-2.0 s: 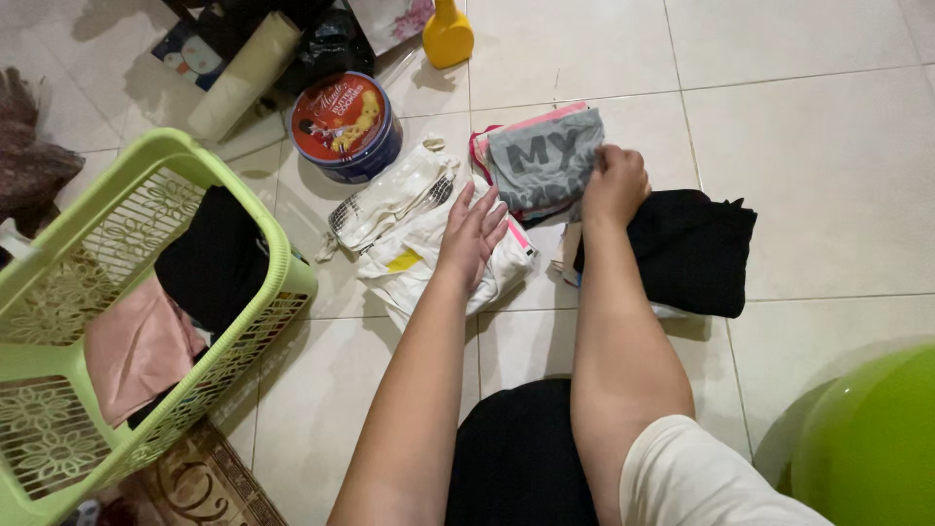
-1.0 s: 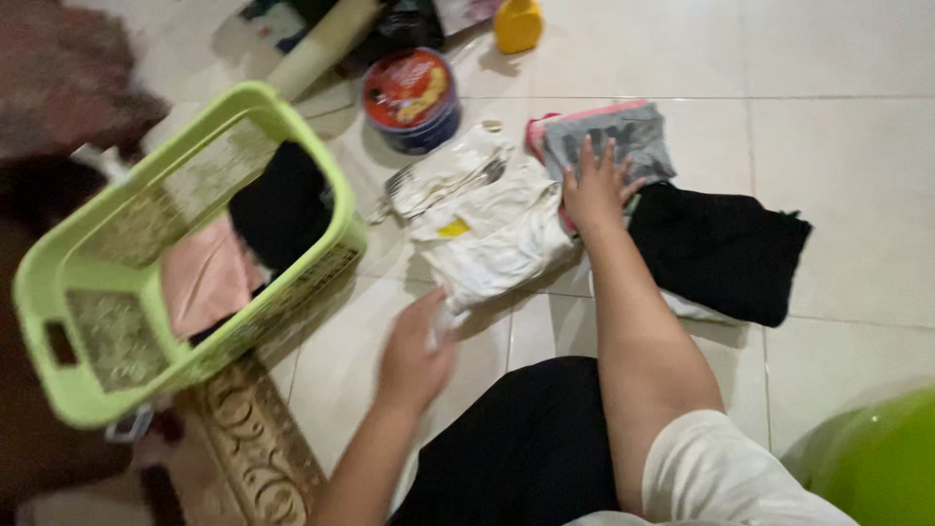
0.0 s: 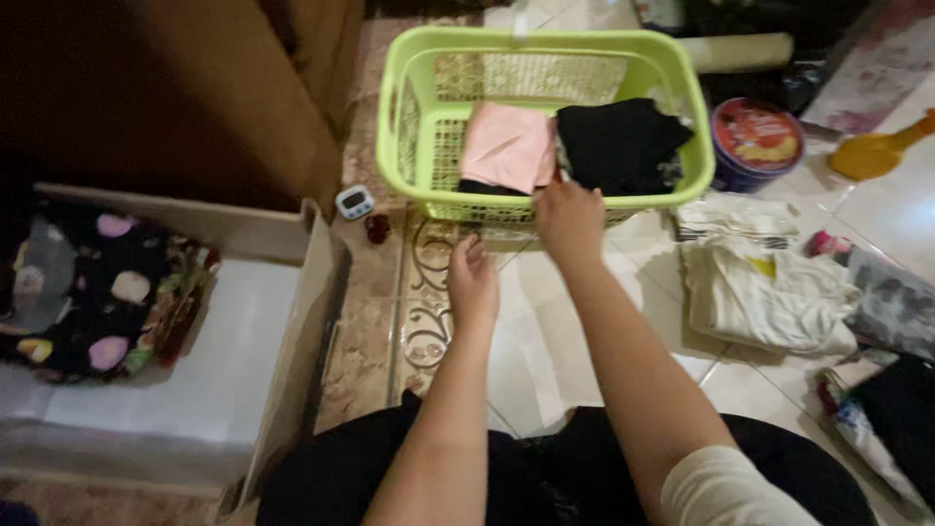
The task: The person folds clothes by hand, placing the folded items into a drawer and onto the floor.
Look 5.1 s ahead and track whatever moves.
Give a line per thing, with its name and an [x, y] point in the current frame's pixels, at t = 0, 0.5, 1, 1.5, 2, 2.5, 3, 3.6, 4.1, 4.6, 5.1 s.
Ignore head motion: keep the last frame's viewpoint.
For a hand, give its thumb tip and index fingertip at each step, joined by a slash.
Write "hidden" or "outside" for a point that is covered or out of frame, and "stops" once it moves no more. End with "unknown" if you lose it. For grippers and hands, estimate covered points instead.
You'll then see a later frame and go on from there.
pink satin garment: [508, 148] [508, 163] [508, 148] [567, 206] [598, 335] [561, 330] [580, 323] [555, 309] [581, 311] [569, 339] [547, 315]
lime green laundry basket: [541, 129] [532, 148] [527, 144] [524, 184] stops
left hand: [489, 254]/[474, 237] [488, 243]/[457, 231] [495, 247]/[457, 229] [455, 244]/[475, 226] [559, 316]/[565, 303] [534, 315]/[538, 308] [600, 341]/[568, 298] [479, 267]/[502, 266] [621, 343]/[599, 302] [541, 305]/[532, 311] [519, 297]/[516, 299]
right hand: [537, 195]/[550, 195] [474, 210]/[479, 171] [497, 178]/[503, 159] [628, 198]/[588, 178] [661, 302]/[618, 304] [597, 313]/[587, 310] [581, 280]/[551, 271] [595, 267]/[562, 263] [590, 278]/[556, 270] [592, 287]/[554, 287] [623, 278]/[566, 281]

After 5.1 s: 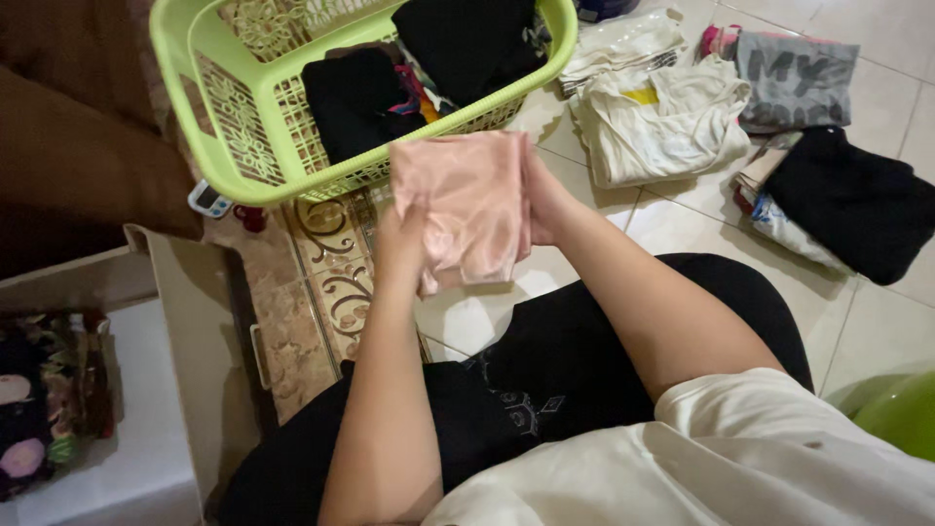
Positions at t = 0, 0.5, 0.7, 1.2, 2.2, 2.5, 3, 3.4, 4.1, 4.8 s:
pink satin garment: [463, 207] [486, 172] [611, 57] [822, 107] [793, 75] stops
black garment with pink and blue trim: [358, 102] [358, 102] [358, 102] [358, 102] [358, 102] [358, 102] [358, 102] [390, 73] [473, 29] [477, 245]
lime green laundry basket: [362, 73] [362, 73] [362, 73] [362, 73] [362, 73] [362, 73] [395, 25] [383, 52] stops
left hand: [421, 197]/[425, 201] [455, 196]/[450, 182] [498, 205]/[497, 198] [689, 173]/[695, 143] [470, 174]/[454, 125] [377, 181]/[339, 137] [418, 190]/[369, 137] [433, 197]/[365, 147] [408, 177]/[389, 149] [418, 222]/[408, 234]
right hand: [527, 140]/[473, 164] [517, 166]/[507, 164] [648, 67]/[634, 62] [856, 97]/[842, 79] [727, 52]/[795, 15] [470, 138]/[455, 77] [434, 100]/[454, 103] [380, 143]/[402, 83] [532, 35]/outside [516, 277]/[500, 259]

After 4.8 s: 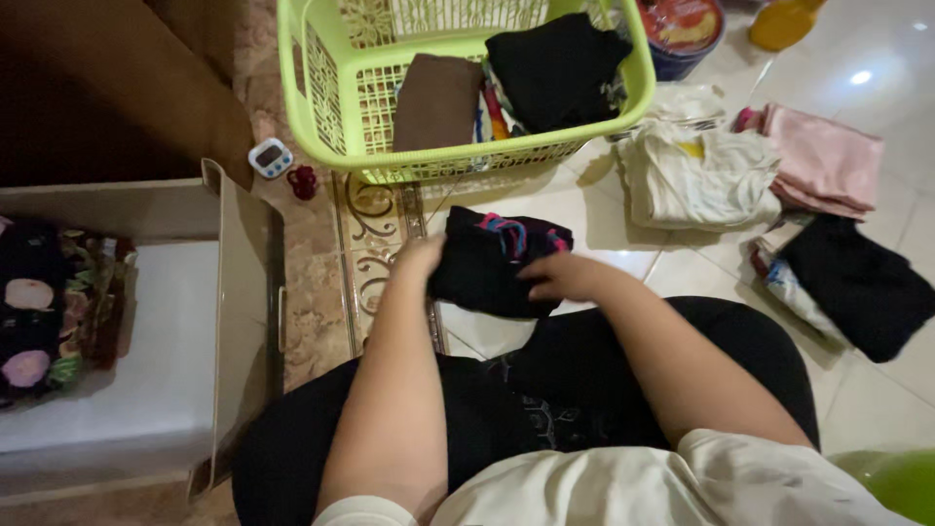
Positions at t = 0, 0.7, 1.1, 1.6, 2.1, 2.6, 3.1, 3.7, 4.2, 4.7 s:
black garment with pink and blue trim: [500, 263] [496, 258] [490, 258] [490, 255] [484, 254] [480, 251] [484, 246] [478, 246] [675, 176] [740, 73]
left hand: [445, 231]/[431, 241] [472, 241]/[450, 210] [446, 234]/[438, 243] [440, 232]/[435, 228] [430, 254]/[412, 245] [437, 266]/[409, 270] [439, 263]/[415, 275] [444, 251]/[421, 249] [609, 189]/[601, 173] [672, 58]/[658, 80]
right hand: [534, 300]/[520, 280] [524, 231]/[535, 216] [519, 219]/[518, 212] [522, 221]/[524, 214] [516, 241]/[535, 226] [525, 229]/[553, 242] [519, 222]/[548, 222] [511, 232]/[512, 218] [731, 160]/[734, 131] [819, 74]/[835, 55]

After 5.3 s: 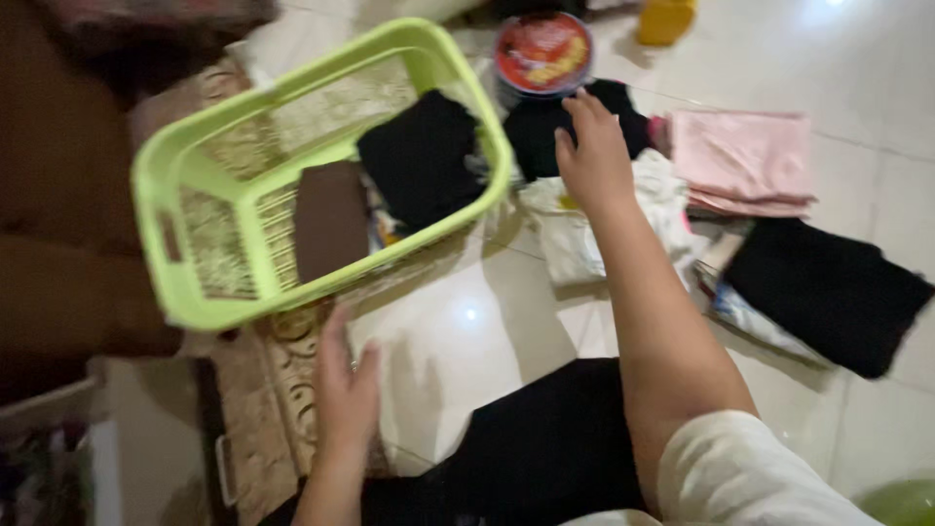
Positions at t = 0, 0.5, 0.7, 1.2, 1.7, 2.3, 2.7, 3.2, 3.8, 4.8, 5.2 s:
brown garment: [332, 219] [332, 219] [341, 220] [339, 221] [295, 212] [241, 349] [302, 324] [343, 364] [424, 382] [373, 378] [428, 385]
lime green laundry basket: [324, 175] [307, 203] [256, 229] stops
left hand: [376, 333]/[341, 296] [344, 326]/[291, 290] [352, 327]/[305, 297] [363, 332]/[306, 295] [313, 323]/[274, 294] [210, 367]/[242, 313] [226, 369]/[253, 324] [327, 333]/[355, 304] [387, 342]/[426, 325] [359, 365]/[374, 335] [382, 380]/[412, 367]
right hand: [557, 132]/[565, 99] [380, 237]/[413, 243] [359, 218]/[389, 210] [340, 202]/[367, 199] [307, 189]/[319, 161] [316, 392]/[271, 365] [390, 300]/[382, 254] [347, 302]/[304, 340] [432, 369]/[417, 313] [405, 337]/[363, 345] [436, 374]/[425, 291]

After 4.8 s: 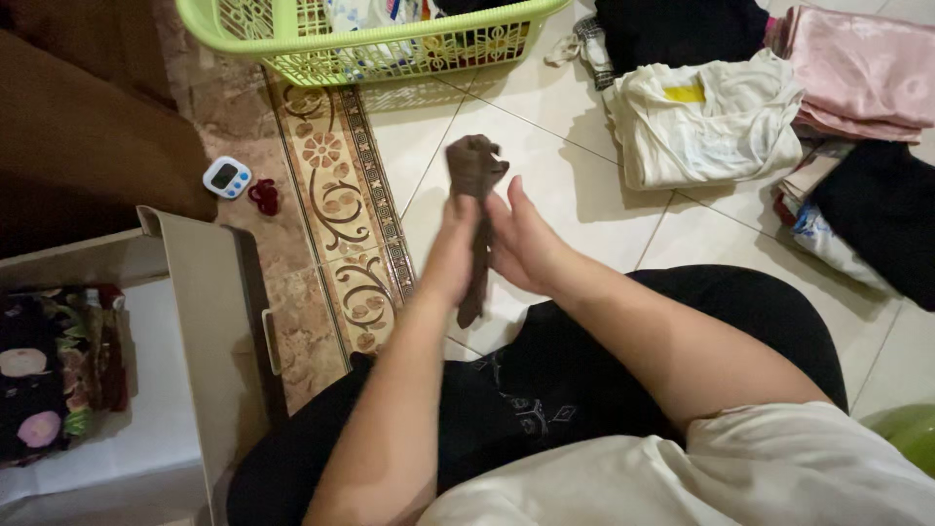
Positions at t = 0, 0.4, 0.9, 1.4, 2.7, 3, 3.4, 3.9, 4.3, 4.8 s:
brown garment: [473, 219] [516, 240] [676, 315] [926, 246] [871, 219] [874, 199] [872, 181] [876, 135] [875, 122] [875, 122]
folded white clothes with yellow patch: [704, 121] [704, 121] [704, 121] [704, 121] [704, 121] [704, 121] [706, 135] [726, 143] [713, 128] [713, 128]
stack of folded clothes with black garment: [874, 219] [874, 219] [874, 219] [874, 219] [848, 248] [847, 225] [833, 209] [844, 172] [862, 170] [862, 170]
left hand: [469, 197]/[473, 180] [476, 227]/[505, 224] [664, 327]/[662, 280] [915, 193]/[887, 126] [790, 228]/[776, 217] [645, 141]/[600, 120] [658, 156]/[638, 158] [628, 171]/[596, 166] [409, 201]/[388, 178] [407, 194]/[388, 176]
right hand: [519, 182]/[460, 188] [628, 182]/[601, 105] [803, 268]/[783, 232] outside [921, 231]/outside [862, 202]/outside [865, 182]/outside [913, 150]/[928, 177] [759, 232]/[830, 211] [476, 229]/[478, 176]

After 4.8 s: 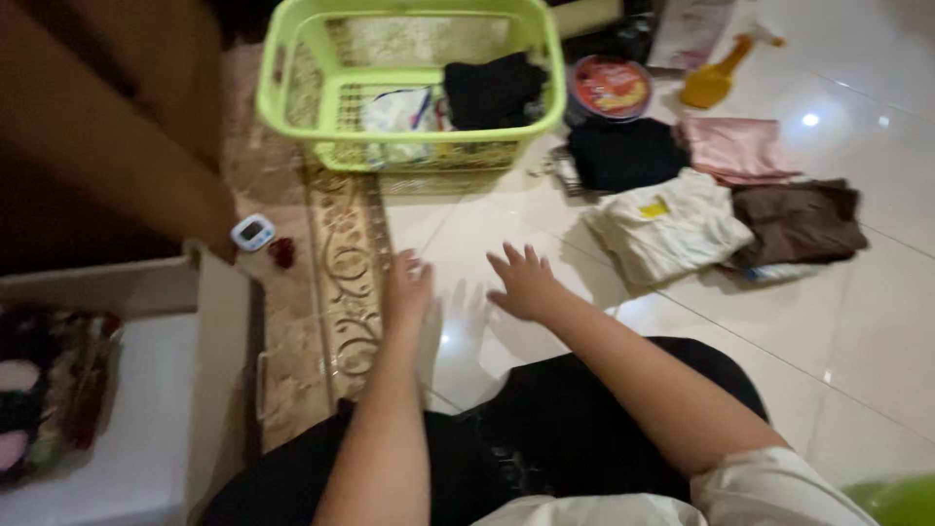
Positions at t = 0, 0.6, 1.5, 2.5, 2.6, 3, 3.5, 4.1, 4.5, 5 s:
white baby garment with blue print and trim: [399, 117] [399, 117] [438, 228] [426, 197] [436, 164] [552, 247] [484, 280] [453, 273] [446, 275] [442, 273]
lime green laundry basket: [412, 76] [459, 98] [441, 166] [418, 155] [420, 153] stops
left hand: [428, 267]/[411, 253] [421, 244]/[419, 238] [482, 275]/[453, 275] [446, 288]/[447, 255] [441, 274]/[449, 244] [434, 227]/[417, 212] [453, 283]/[441, 273] [435, 314]/[436, 309] [443, 321]/[434, 318] [432, 329]/[425, 327]
right hand: [489, 298]/[490, 254] [442, 152]/[459, 158] [448, 246]/[466, 229] [434, 186]/[429, 174] [448, 162]/[443, 144] [574, 236]/[551, 201] [531, 210]/[515, 202] [487, 236]/[489, 202] [458, 311]/[451, 314] [457, 316]/[438, 316]

